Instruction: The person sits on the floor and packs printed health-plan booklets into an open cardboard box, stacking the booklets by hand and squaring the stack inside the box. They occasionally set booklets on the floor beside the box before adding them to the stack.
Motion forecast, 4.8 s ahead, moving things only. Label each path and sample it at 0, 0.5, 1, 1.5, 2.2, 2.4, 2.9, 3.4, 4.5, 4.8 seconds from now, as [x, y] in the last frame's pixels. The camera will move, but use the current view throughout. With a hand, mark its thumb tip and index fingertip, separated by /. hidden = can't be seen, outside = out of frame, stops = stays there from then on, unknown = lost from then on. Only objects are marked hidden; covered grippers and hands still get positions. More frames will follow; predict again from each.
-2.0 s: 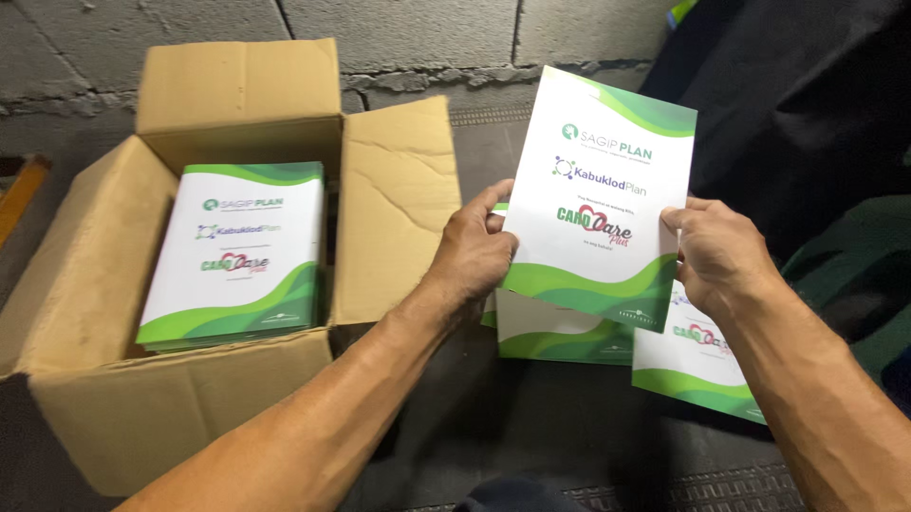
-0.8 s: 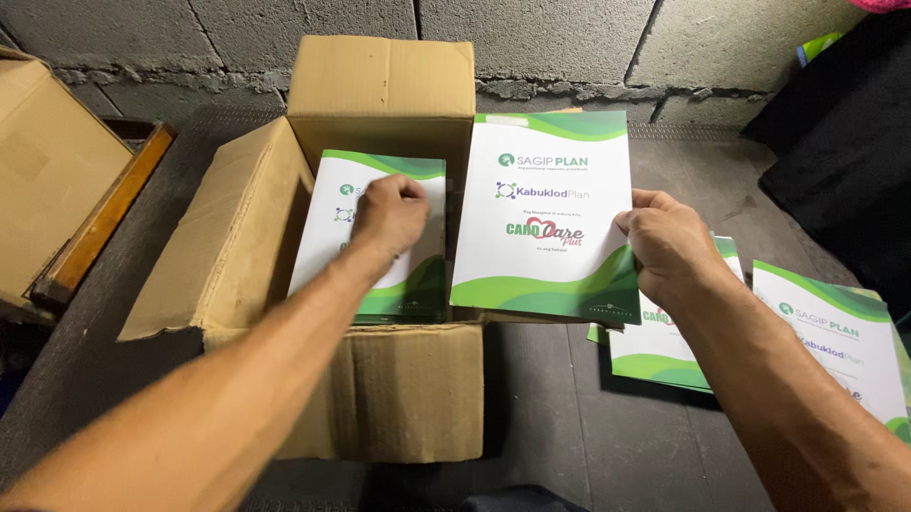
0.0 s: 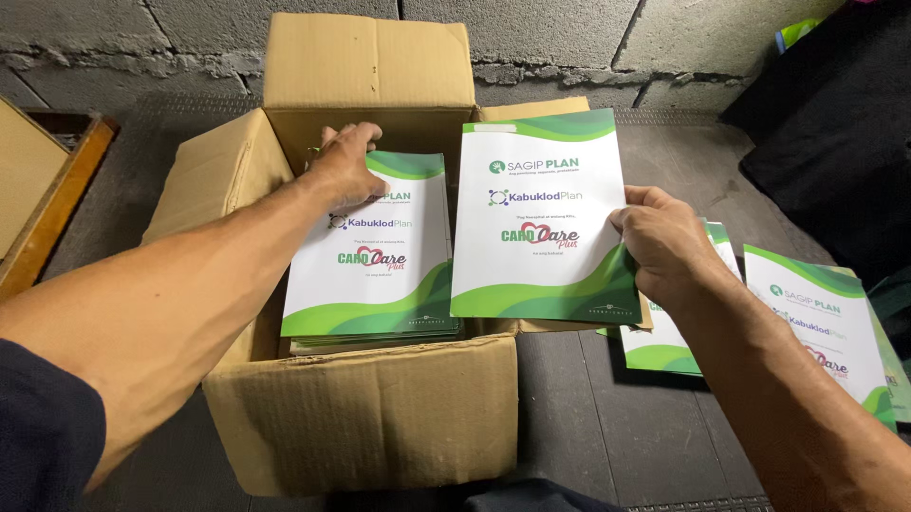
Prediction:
white and green Sagip Plan booklet: [542, 215] [549, 192] [469, 199] [455, 191] hidden hidden hidden hidden hidden hidden
white and green Sagip Plan booklet: [372, 240] [370, 226] [372, 213] [376, 236] [380, 228] [381, 232] [379, 237] [378, 232] [372, 240] [372, 240]
left hand: [385, 194]/[378, 136] [364, 127]/[364, 123] [360, 106]/[361, 109] [307, 191]/[295, 170] [315, 210]/[305, 187] [322, 205]/[309, 185] [327, 214]/[306, 200] [340, 207]/[315, 182] [658, 243]/[644, 223] [728, 296]/[706, 274]
right hand: [614, 211]/[609, 200] [622, 190]/[614, 170] [491, 186]/[486, 172] [460, 218]/[447, 206] [446, 229]/[443, 200] [447, 231]/[444, 205] [443, 226]/[457, 200] [454, 208]/[449, 196] [747, 260]/[729, 250] [800, 291]/[790, 278]

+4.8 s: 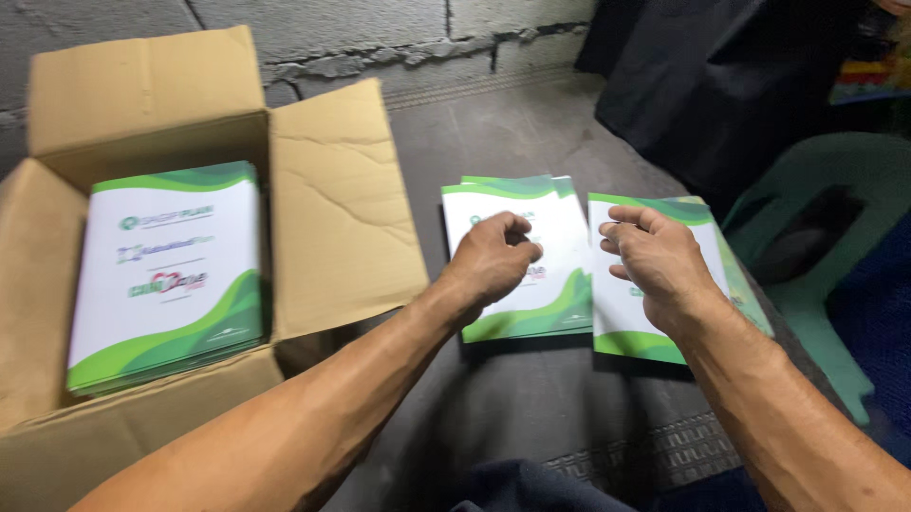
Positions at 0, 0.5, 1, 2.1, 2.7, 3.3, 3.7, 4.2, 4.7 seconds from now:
white and green Sagip Plan booklet: [656, 274] [656, 274] [648, 277] [617, 266] [596, 236] [488, 174] [435, 179] [362, 207] [330, 213]
left hand: [539, 248]/[530, 229] [600, 288]/[582, 289] [599, 280]/[583, 286] [568, 264]/[561, 240] [524, 254]/[528, 222] [406, 209]/[394, 151] [324, 200]/[332, 182] [230, 198]/[223, 185] [213, 174]/[220, 145]
right hand: [605, 228]/[607, 217] [689, 265]/[706, 252] [687, 283]/[713, 267] [666, 278]/[665, 283] [660, 231]/[662, 237] [563, 158]/[571, 147] [505, 159]/[512, 146] [421, 175]/[431, 164] [379, 168]/[393, 161]

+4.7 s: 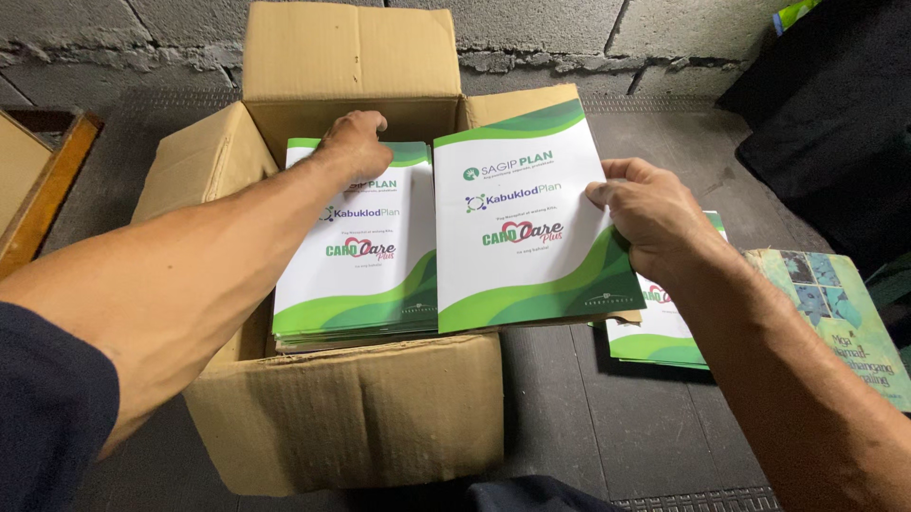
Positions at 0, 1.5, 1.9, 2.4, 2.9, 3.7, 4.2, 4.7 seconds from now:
left hand: [375, 153]/[382, 126] [319, 161]/[315, 147] [310, 225]/[312, 192] [305, 217]/[312, 197] [313, 193]/[315, 172] [374, 142]/[364, 150] [373, 147]/[368, 159] [332, 126]/[330, 134]
right hand: [594, 182]/[593, 176] [457, 200]/[446, 183] [439, 212]/[431, 196] [420, 227]/[432, 222] [417, 199]/[417, 209] [317, 351]/[331, 371] [295, 346]/[328, 356] [357, 258]/[354, 294]

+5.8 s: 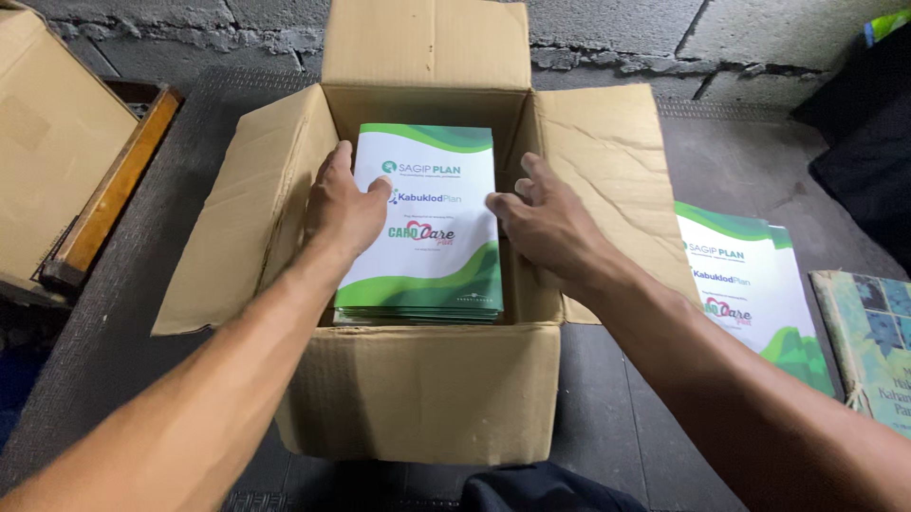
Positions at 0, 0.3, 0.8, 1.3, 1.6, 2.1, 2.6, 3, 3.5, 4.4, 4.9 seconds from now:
white and green Sagip Plan booklet: [720, 290] [720, 290] [720, 290] [720, 290] [720, 290] [720, 290] [728, 301] [753, 295] [797, 300] [773, 218] [651, 200]
left hand: [384, 184]/[357, 162] [459, 189]/[451, 173] [617, 228]/[614, 216] [715, 278]/[680, 249] [728, 290]/[691, 273] [683, 309]/[665, 301] [666, 301]/[654, 289] [670, 297]/[672, 287] [700, 302]/[693, 281] [667, 216]/[656, 164] [552, 198]/[547, 156]
right hand: [490, 195]/[532, 153] [572, 192]/[585, 162] [709, 219]/[710, 194] [756, 279]/[763, 256] [742, 310]/[761, 279] [700, 358]/[732, 314] [705, 360]/[742, 313] [748, 322]/[762, 309] [836, 301]/[850, 286] [854, 213]/[862, 198] [748, 189]/[745, 185]

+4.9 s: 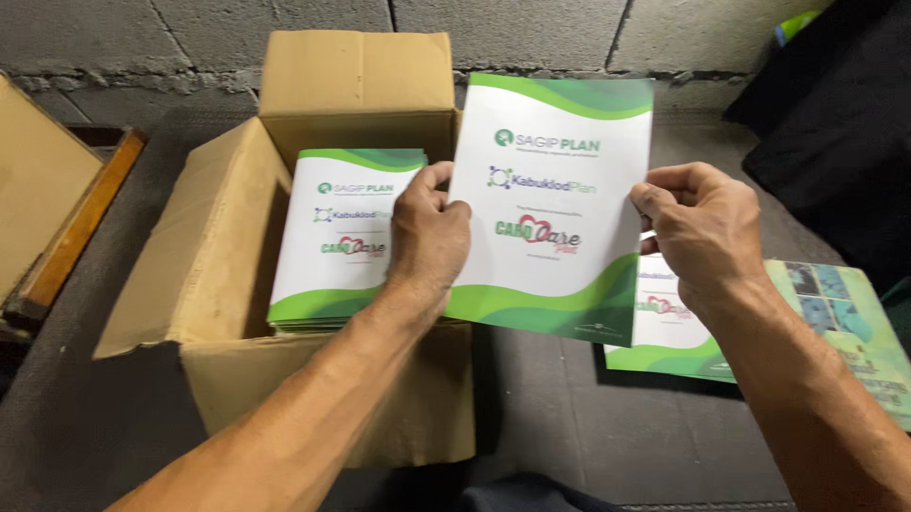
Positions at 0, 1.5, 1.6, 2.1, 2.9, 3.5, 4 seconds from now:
white and green Sagip Plan booklet: [545, 203] [353, 234] stops
left hand: [463, 208]/[459, 169] [326, 247]/[299, 232] [327, 246]/[298, 230] [329, 251]/[300, 229] [323, 239]/[288, 200] [461, 202]/[458, 190] [615, 260]/[608, 252]
right hand: [640, 187]/[642, 184] [420, 226]/[424, 209] [420, 229]/[424, 214] [410, 250]/[426, 220] [416, 221]/[443, 183] [563, 222]/[568, 203] [658, 278]/[659, 261]

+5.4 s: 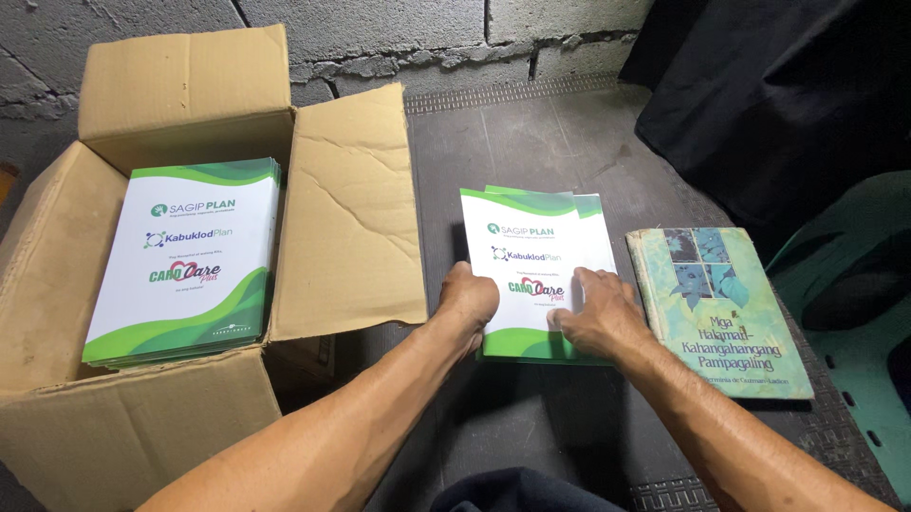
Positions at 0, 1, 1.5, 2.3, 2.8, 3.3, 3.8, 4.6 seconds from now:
white and green Sagip Plan booklet: [530, 269] [542, 199] [437, 177] [217, 204] [219, 235] [222, 241] [238, 242] [228, 240]
left hand: [492, 286]/[490, 276] [462, 222]/[451, 176] [345, 193]/[336, 159] [130, 207]/[132, 182] [157, 244]/[159, 236] [166, 249]/[173, 237] [178, 263]/[181, 246] [179, 267]/[178, 243]
right hand: [554, 318]/[581, 282] [618, 197]/[627, 188] [530, 170]/[527, 166] [287, 204]/[308, 175] [266, 225]/[276, 227] [274, 243]/[296, 235] [296, 252]/[314, 237] [275, 254]/[294, 237]

